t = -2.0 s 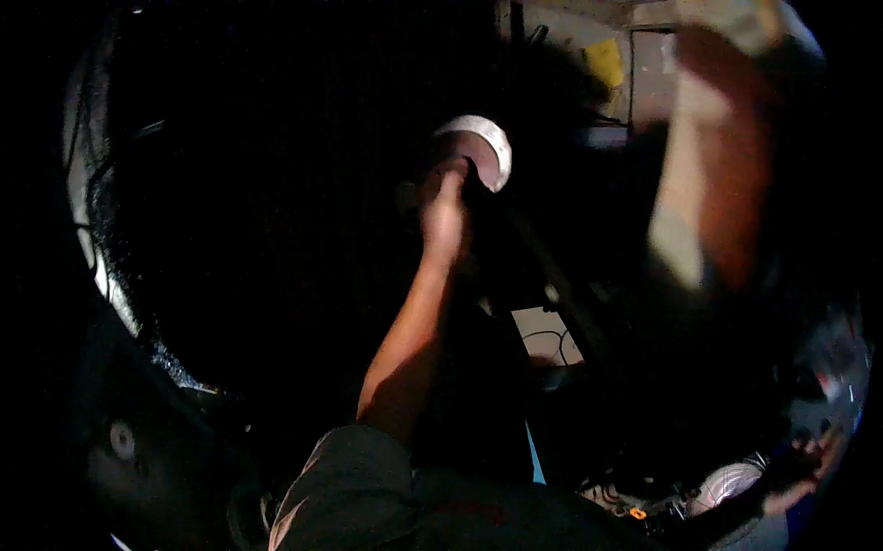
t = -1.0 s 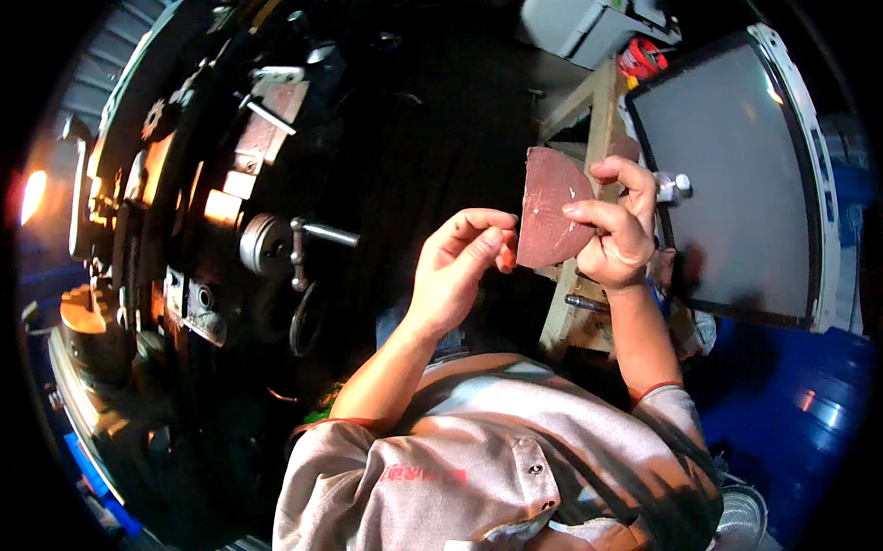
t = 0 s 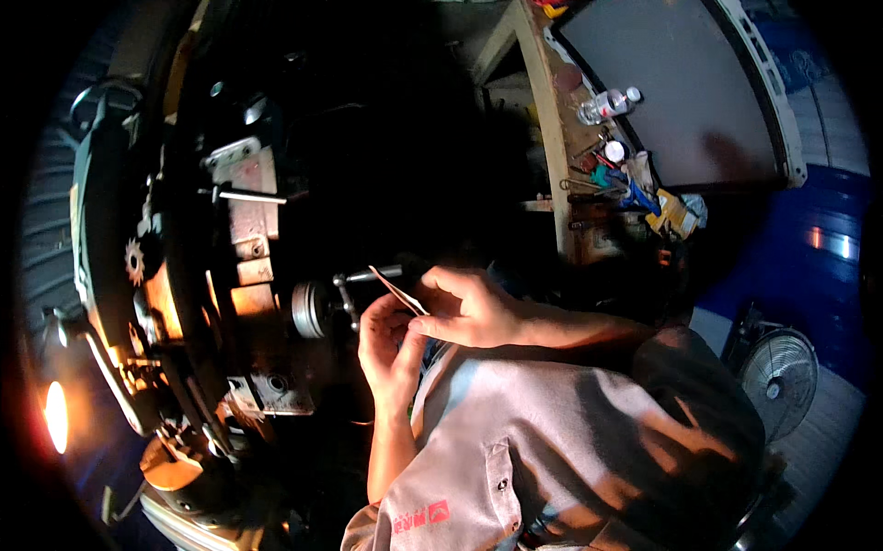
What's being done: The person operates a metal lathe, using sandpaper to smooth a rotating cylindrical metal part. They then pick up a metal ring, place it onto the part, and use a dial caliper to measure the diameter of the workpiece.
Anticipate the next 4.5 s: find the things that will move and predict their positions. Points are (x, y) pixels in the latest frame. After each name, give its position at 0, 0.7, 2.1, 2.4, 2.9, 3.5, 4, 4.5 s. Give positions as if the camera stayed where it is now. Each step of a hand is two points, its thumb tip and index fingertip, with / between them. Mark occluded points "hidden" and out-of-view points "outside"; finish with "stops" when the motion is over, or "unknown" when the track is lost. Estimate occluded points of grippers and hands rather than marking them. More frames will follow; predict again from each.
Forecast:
half-round sandpaper sheet: (400, 292) (526, 238) (493, 265) (496, 243) (520, 225) (571, 139) (581, 132) (580, 133)
grey and blue work glove: (639, 186) (639, 186) (639, 186) (639, 186) (639, 186) (628, 176) (627, 179) (640, 206)
left hand: (422, 324)/(399, 299) (499, 271)/(491, 260) (499, 293)/(486, 294) (504, 267)/(492, 262) (525, 257)/(508, 248) (566, 158)/(555, 146) (567, 157)/(564, 147) (611, 197)/(611, 181)
right hand: (416, 326)/(422, 308) (528, 256)/(526, 255) (506, 281)/(504, 282) (510, 251)/(512, 256) (530, 244)/(524, 243) (634, 193)/(634, 185) (630, 186)/(637, 167) (638, 219)/(642, 191)

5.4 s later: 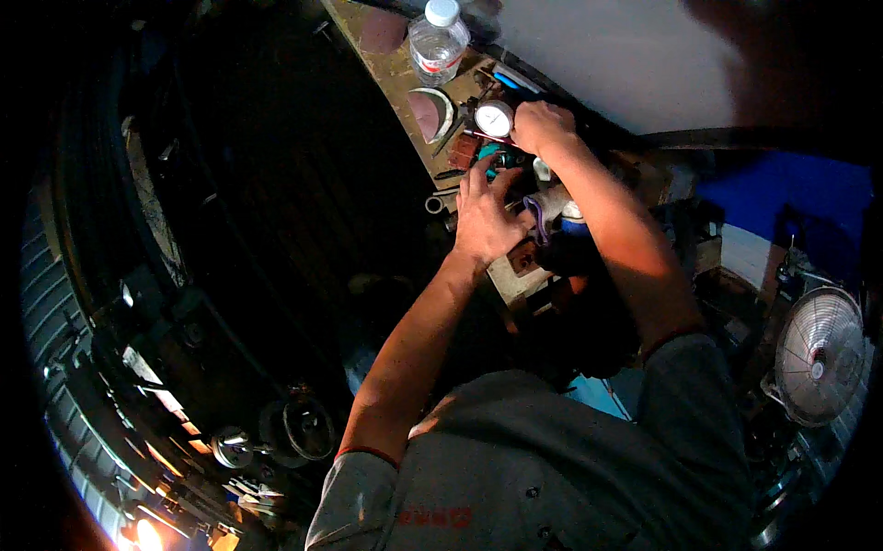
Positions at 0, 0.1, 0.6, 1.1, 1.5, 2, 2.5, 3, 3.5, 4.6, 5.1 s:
half-round sandpaper sheet: (432, 113) (432, 113) (432, 113) (432, 113) (427, 111) (323, 169) (381, 369) (284, 451) (217, 519) (228, 522) (239, 532)
small reddish sandpaper piece: hidden hidden (513, 99) (538, 89) (557, 104) (557, 128) (557, 128) hidden hidden hidden hidden
left hand: (528, 210)/(516, 172) (521, 209)/(508, 172) (520, 207)/(505, 171) (520, 194)/(502, 169) (441, 131)/(409, 129) (331, 187)/(329, 185) (384, 394)/(372, 385) (334, 460)/(311, 462) (244, 523)/(224, 497) (257, 520)/(249, 510) (369, 437)/(378, 433)
right hand: (521, 132)/(525, 127) (519, 129)/(525, 125) (524, 116)/(531, 97) (553, 95)/(562, 81) (573, 117)/(581, 101) (617, 121)/(627, 108) (402, 392)/(401, 381) (314, 443)/(306, 435) (222, 508)/(217, 494) (226, 519)/(223, 515) (237, 532)/(234, 526)

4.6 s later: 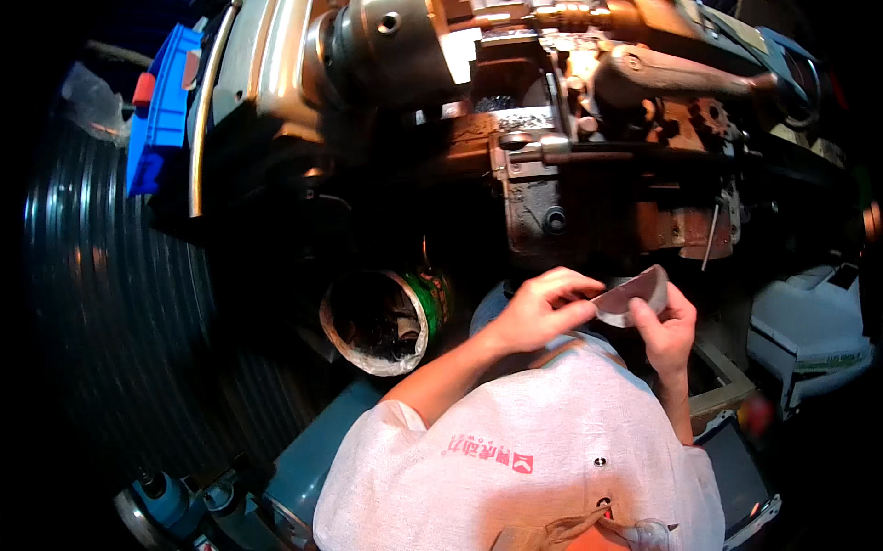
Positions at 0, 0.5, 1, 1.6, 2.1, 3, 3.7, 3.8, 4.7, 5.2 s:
half-round sandpaper sheet: (631, 296) (595, 273) (577, 263) (650, 284) (649, 348) (583, 353) (629, 336) (642, 335) (659, 309) (708, 239)
thin lathe control lever: (425, 252) (420, 254) (400, 240) (409, 242) (413, 240) (413, 240) (406, 251) (413, 244) (399, 236) (406, 245)
left hand: (582, 301)/(590, 287) (443, 261)/(433, 259) (408, 248)/(409, 253) (411, 253)/(414, 257) (557, 319)/(553, 315) (581, 314)/(574, 306) (416, 257)/(404, 263) (418, 251)/(421, 258) (404, 238)/(404, 245) (410, 249)/(407, 253)
right hand: (637, 305)/(636, 290) (604, 283)/(606, 271) (584, 277)/(583, 268) (657, 293)/(655, 281) (655, 351)/(648, 342) (590, 359)/(595, 356) (634, 343)/(635, 337) (645, 340)/(645, 335) (666, 314)/(663, 312) (726, 246)/(723, 233)

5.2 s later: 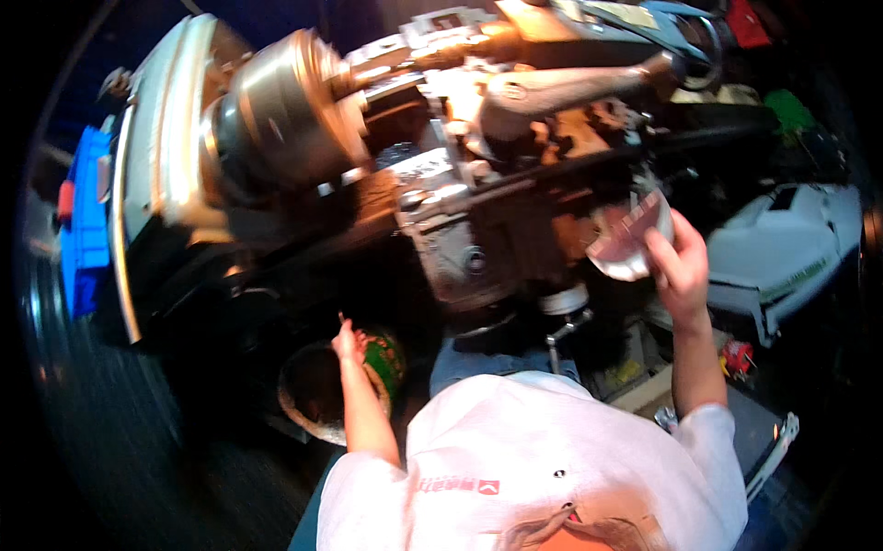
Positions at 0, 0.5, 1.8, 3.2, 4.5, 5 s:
half-round sandpaper sheet: (629, 237) (615, 218) (453, 107) (395, 89) (394, 91) (398, 79)
left hand: (346, 319)/(344, 323) (446, 298)/(435, 286) (445, 151)/(443, 150) (397, 96)/(409, 101) (397, 97)/(405, 100) (402, 93)/(412, 96)
right hand: (649, 238)/(643, 225) (631, 222)/(636, 215) (461, 75)/(464, 71) (389, 72)/(384, 68) (385, 73)/(389, 69) (398, 63)/(395, 59)

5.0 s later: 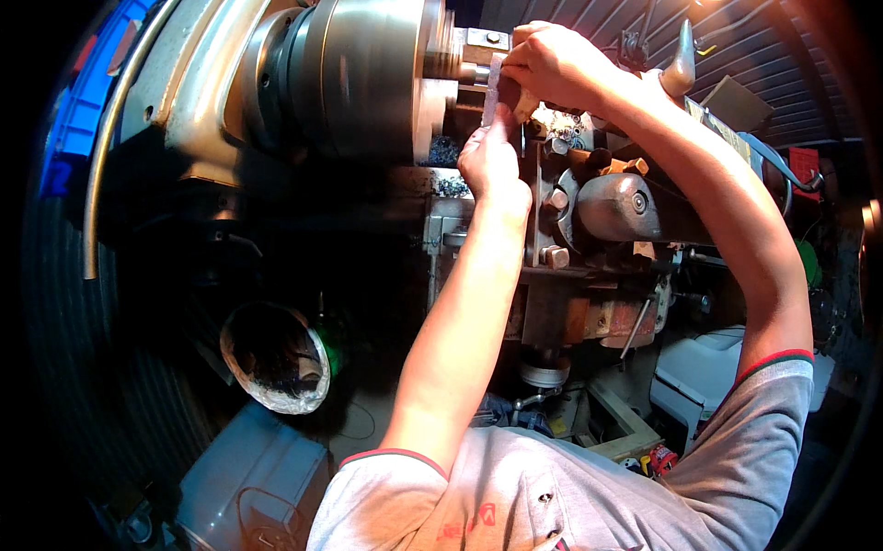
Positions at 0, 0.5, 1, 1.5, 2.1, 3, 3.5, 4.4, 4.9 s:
right hand: (512, 74)/(509, 67) (496, 81)/(497, 75) (494, 79)/(500, 77) (495, 80)/(503, 78) (491, 78)/(502, 78) (493, 76)/(502, 76) (493, 76)/(501, 75) (514, 72)/(511, 65) (495, 79)/(491, 70)

